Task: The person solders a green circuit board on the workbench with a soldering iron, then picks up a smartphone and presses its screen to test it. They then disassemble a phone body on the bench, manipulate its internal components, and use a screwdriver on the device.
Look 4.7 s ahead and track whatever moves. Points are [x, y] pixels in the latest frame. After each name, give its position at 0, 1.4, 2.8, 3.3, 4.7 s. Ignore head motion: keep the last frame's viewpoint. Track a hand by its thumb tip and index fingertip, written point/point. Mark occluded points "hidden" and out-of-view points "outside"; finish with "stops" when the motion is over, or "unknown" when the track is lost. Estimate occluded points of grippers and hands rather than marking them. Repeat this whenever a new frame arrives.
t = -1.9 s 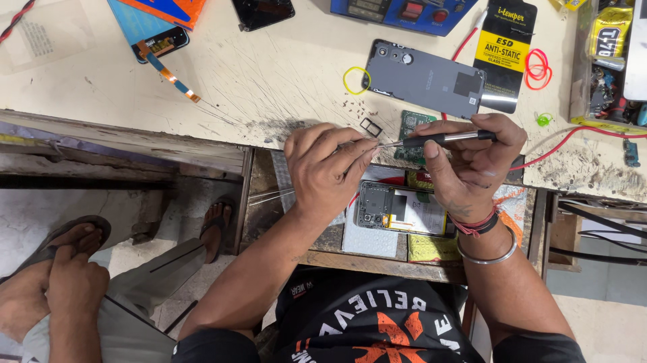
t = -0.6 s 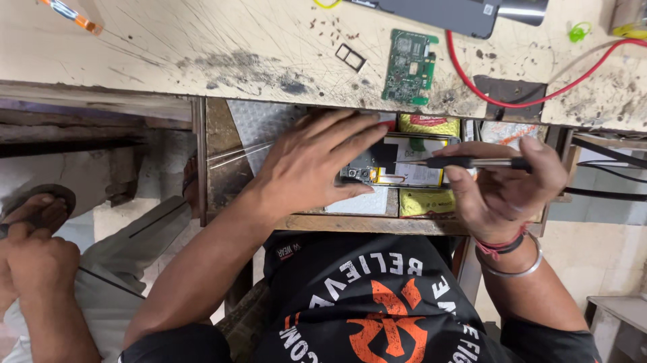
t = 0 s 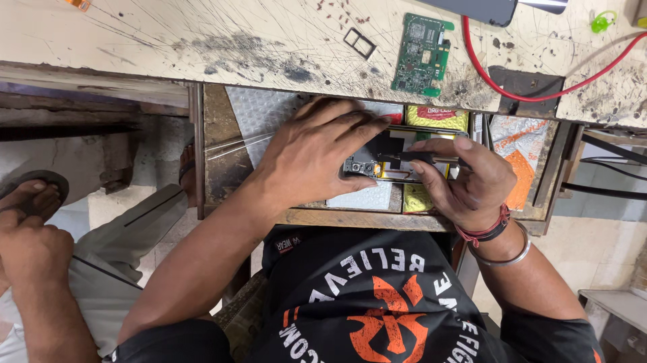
black and silver precision screwdriver: [423, 156] [410, 148] [462, 121] outside [424, 128]
left hand: [373, 186]/[382, 120] [369, 181]/[377, 125] [350, 142]/[355, 126] [343, 137]/[345, 122] [366, 138]/[360, 127]
right hand: [413, 164]/[459, 136] [396, 159]/[408, 131] [419, 120]/[481, 93] outside [414, 134]/[472, 105]

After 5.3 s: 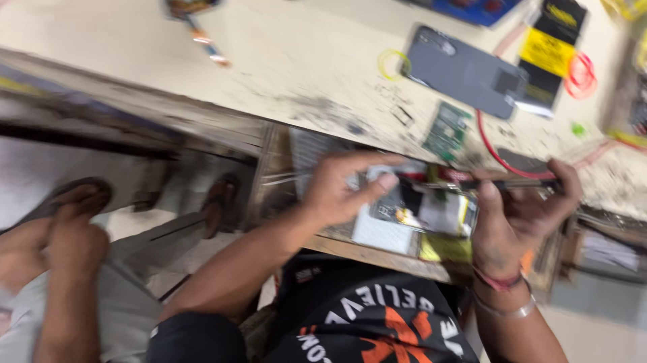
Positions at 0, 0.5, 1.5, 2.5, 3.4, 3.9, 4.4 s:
black and silver precision screwdriver: [490, 185] [454, 190] [430, 217] [412, 224] [403, 211] [403, 208] [517, 140]
left hand: [394, 184]/[400, 164] [384, 179]/[389, 167] [387, 190]/[389, 172] [388, 191]/[391, 173] [383, 184]/[388, 167] [382, 184]/[388, 167] [381, 189]/[383, 173]
right hand: [483, 182]/[543, 169] [445, 196]/[492, 178] [423, 226]/[455, 198] [412, 234]/[417, 215] [406, 219]/[412, 190] [400, 224]/[407, 193] [491, 143]/[571, 127]

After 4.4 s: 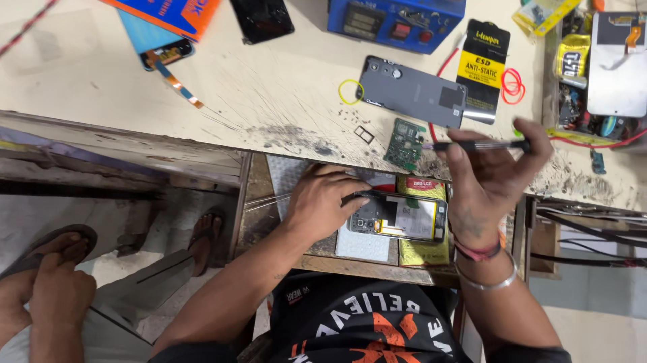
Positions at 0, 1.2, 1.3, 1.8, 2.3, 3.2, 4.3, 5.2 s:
black and silver precision screwdriver: [472, 145] [420, 110] [416, 109] [419, 109] [428, 179] [426, 185] [373, 201] [362, 196]
left hand: [366, 202]/[366, 187] [362, 195]/[362, 181] [362, 195]/[362, 181] [362, 195]/[362, 180] [374, 200]/[369, 180] [371, 194]/[368, 179] [359, 192]/[363, 181] [355, 188]/[363, 175]
right hand: [452, 151]/[511, 131] [407, 114]/[453, 93] [405, 114]/[449, 93] [407, 113]/[454, 92] [417, 180]/[463, 157] [410, 192]/[452, 169] [370, 209]/[379, 185] [366, 211]/[367, 188]

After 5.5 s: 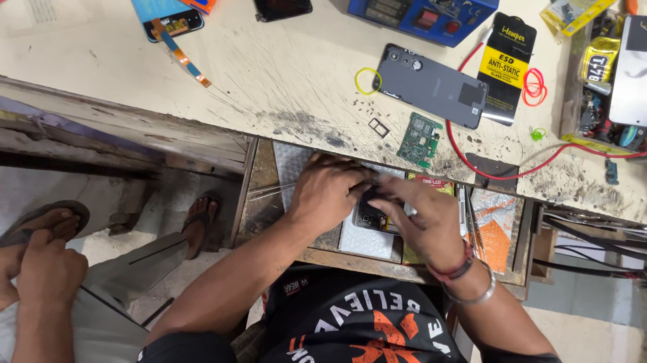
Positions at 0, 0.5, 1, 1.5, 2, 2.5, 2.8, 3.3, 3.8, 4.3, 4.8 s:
black and silver precision screwdriver: [382, 194] [378, 189] [410, 89] [431, 127] [433, 177] [427, 183] [413, 191] [425, 189] [395, 188] [367, 190] [377, 189]
left hand: [362, 188]/[372, 175] [359, 188]/[369, 175] [358, 184]/[363, 173] [361, 184]/[363, 169] [380, 197]/[378, 185] [377, 196]/[372, 188] [374, 195]/[369, 189] [357, 180]/[365, 168] [351, 181]/[362, 170] [348, 189]/[361, 174] [348, 194]/[360, 178]
right hand: [376, 207]/[380, 186] [376, 205]/[380, 174] [399, 93]/[444, 67] [414, 130]/[466, 109] [422, 175]/[463, 160] [414, 182]/[458, 168] [402, 190]/[444, 175] [412, 189]/[454, 176] [382, 189]/[401, 179] [373, 202]/[371, 181] [373, 196]/[376, 174]

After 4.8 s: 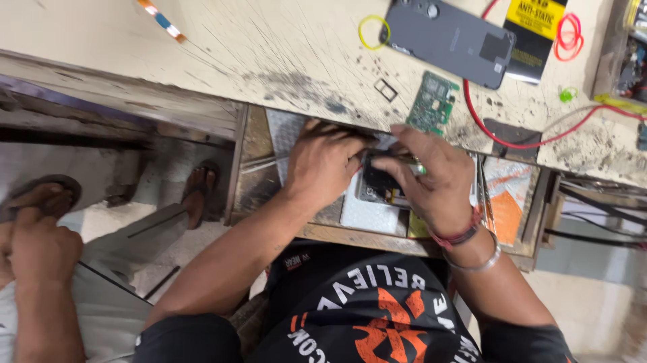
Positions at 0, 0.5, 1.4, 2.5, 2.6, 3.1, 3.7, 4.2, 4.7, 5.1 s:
black and silver precision screwdriver: [389, 156] [386, 152] [386, 164] [464, 28] [474, 58] [435, 158] [438, 157] [448, 166] [413, 180] [408, 179]
opened phone body with exposed battery: [394, 183] [394, 183] [400, 194] [406, 194] stops
left hand: [356, 161]/[368, 144] [363, 148]/[370, 137] [364, 156]/[369, 150] [362, 149]/[371, 140] [371, 150]/[371, 135] [377, 163]/[373, 151] [372, 161]/[375, 151] [378, 176]/[377, 145] [372, 171]/[376, 148] [369, 169]/[377, 150]
right hand: [385, 164]/[388, 140] [384, 160]/[392, 133] [386, 182]/[391, 149] [440, 40]/[510, 1] [448, 71]/[519, 37] [416, 167]/[471, 142] [420, 166]/[475, 140] [426, 172]/[483, 151] [404, 191]/[445, 157] [396, 189]/[431, 158]

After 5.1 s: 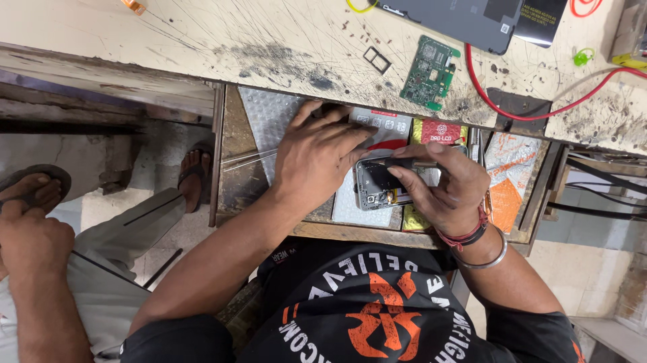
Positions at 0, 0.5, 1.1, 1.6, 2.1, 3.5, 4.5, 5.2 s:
black and silver precision screwdriver: [402, 162] [379, 160] [382, 150] [386, 149] [376, 151] outside [431, 143] [446, 153]
left hand: [363, 151]/[370, 131] [366, 143]/[368, 126] [367, 142]/[370, 124] [372, 144]/[374, 125] [368, 146]/[369, 122] [358, 133]/[359, 111] [373, 143]/[363, 134] [377, 163]/[374, 128]
right hand: [391, 172]/[427, 140] [389, 169]/[392, 143] [379, 164]/[385, 134] [381, 166]/[389, 135] [375, 167]/[382, 135] outside [414, 148]/[469, 132] [423, 157]/[483, 142]

